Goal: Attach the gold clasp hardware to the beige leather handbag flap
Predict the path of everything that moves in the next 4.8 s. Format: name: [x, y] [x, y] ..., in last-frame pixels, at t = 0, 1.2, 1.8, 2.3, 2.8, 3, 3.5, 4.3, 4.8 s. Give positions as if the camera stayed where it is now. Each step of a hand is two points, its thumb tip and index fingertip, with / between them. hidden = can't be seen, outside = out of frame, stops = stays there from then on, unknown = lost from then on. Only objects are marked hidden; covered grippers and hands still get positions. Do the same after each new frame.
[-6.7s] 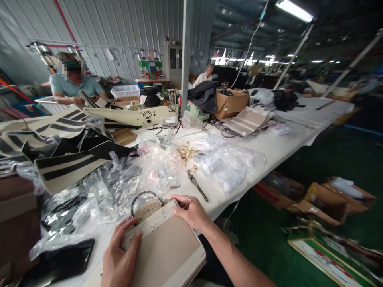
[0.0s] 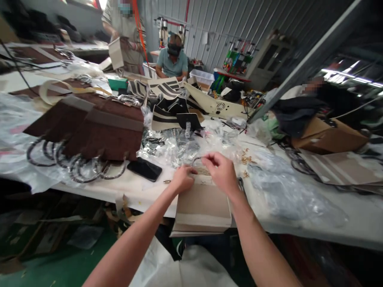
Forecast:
right hand: [202, 158]/[202, 159] [214, 194]/[211, 195] [214, 194]/[211, 195] [214, 188]/[212, 189] [209, 182]/[204, 181] [209, 181]/[204, 181] [212, 184]/[204, 181] [210, 187]/[204, 187] [211, 188]/[203, 186]

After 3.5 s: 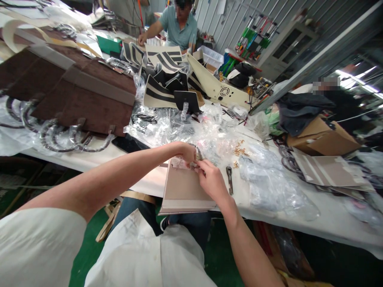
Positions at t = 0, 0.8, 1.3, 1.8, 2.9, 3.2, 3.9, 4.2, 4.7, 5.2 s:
dark metal pliers: [230, 179] [230, 179] [230, 179] [233, 176] [212, 165] [212, 166] [208, 166] [209, 168] [211, 165] [206, 166]
right hand: [199, 169]/[192, 165] [197, 172]/[191, 171] [197, 173]/[190, 171] [226, 171]/[231, 168] [217, 150]/[212, 168] [215, 151]/[211, 166] [214, 152]/[211, 170] [216, 153]/[212, 171] [220, 146]/[216, 165] [220, 136]/[217, 156]

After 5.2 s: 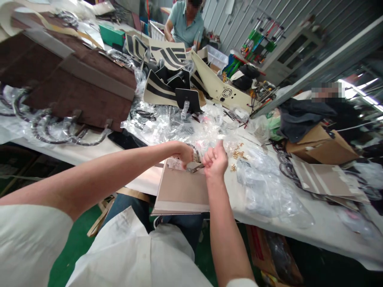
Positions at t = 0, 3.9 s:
right hand: [218, 135]/[214, 155] [209, 155]/[204, 170]

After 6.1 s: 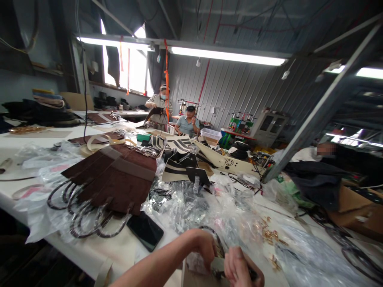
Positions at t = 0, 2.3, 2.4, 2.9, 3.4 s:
beige leather handbag: [202, 275] outside outside outside outside
dark metal pliers: [236, 274] [234, 275] [233, 278] [221, 266] [228, 274]
right hand: [236, 249]/[237, 279] [239, 248]/[242, 281] [237, 249]/[240, 284] [225, 231]/[228, 260] [243, 239]/[246, 272]

